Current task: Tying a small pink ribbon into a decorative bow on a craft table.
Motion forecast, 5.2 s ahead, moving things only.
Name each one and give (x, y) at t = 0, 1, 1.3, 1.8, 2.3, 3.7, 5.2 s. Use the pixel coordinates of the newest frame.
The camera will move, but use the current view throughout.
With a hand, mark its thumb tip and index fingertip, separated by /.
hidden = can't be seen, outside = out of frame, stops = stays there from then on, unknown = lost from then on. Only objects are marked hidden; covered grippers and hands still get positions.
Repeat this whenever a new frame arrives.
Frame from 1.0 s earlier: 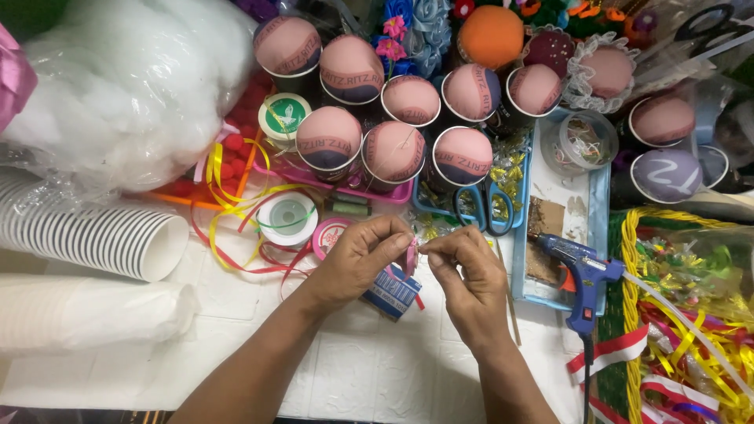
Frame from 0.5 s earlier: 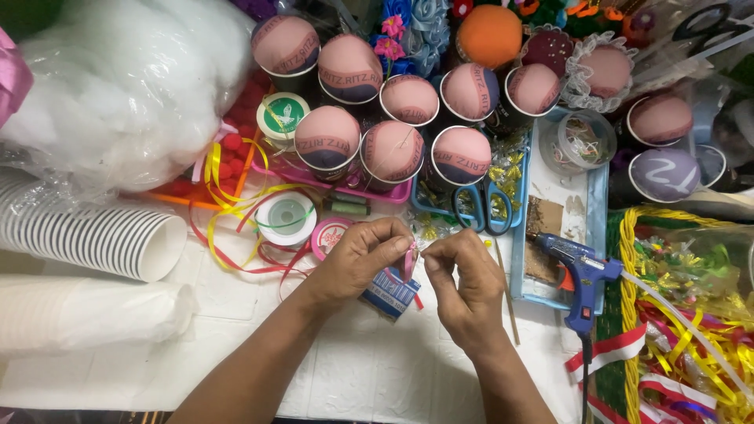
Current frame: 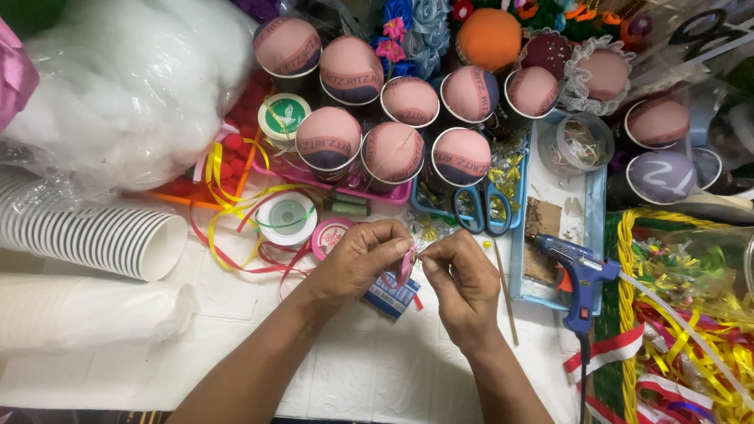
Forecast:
small pink ribbon: (408, 259) (406, 254) (413, 255) (412, 255) (408, 256) (423, 256) (391, 230)
left hand: (410, 241)/(413, 254) (409, 233)/(412, 245) (413, 234)/(414, 247) (412, 234)/(415, 248) (412, 240)/(411, 254) (420, 243)/(419, 258) (386, 212)/(393, 225)
right hand: (430, 255)/(420, 260) (432, 252)/(424, 255) (431, 251)/(422, 253) (432, 251)/(423, 253) (431, 252)/(418, 255) (436, 260)/(429, 254) (538, 397)/(535, 407)

